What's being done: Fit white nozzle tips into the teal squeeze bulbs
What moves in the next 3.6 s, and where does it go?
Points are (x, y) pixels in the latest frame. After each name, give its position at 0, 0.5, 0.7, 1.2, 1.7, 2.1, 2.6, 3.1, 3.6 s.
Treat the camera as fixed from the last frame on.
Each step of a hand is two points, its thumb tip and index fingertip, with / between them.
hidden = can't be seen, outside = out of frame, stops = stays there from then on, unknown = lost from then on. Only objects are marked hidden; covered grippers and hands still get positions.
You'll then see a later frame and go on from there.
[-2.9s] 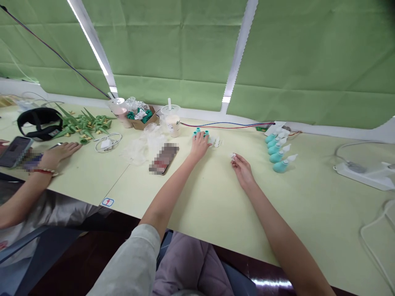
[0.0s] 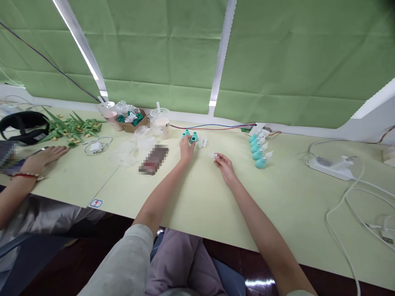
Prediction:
teal squeeze bulb: (191, 140) (200, 160) (200, 161) (201, 163) (203, 168) (203, 168) (205, 168) (199, 165) (202, 167)
white nozzle tip: (216, 155) (211, 159) (211, 159) (209, 162) (209, 167) stops
left hand: (194, 142)/(193, 138) (203, 163)/(205, 157) (204, 164)/(204, 159) (206, 165)/(205, 162) (208, 172)/(206, 167) (208, 172)/(207, 164) (210, 171)/(209, 153) (204, 167)/(200, 164) (206, 170)/(202, 166)
right hand: (216, 157)/(215, 155) (212, 159)/(213, 158) (209, 161)/(210, 159) (207, 164)/(207, 162) (208, 169)/(206, 167) (208, 169)/(206, 167) (208, 168)/(207, 167) (207, 166)/(207, 160) (208, 167)/(207, 165)

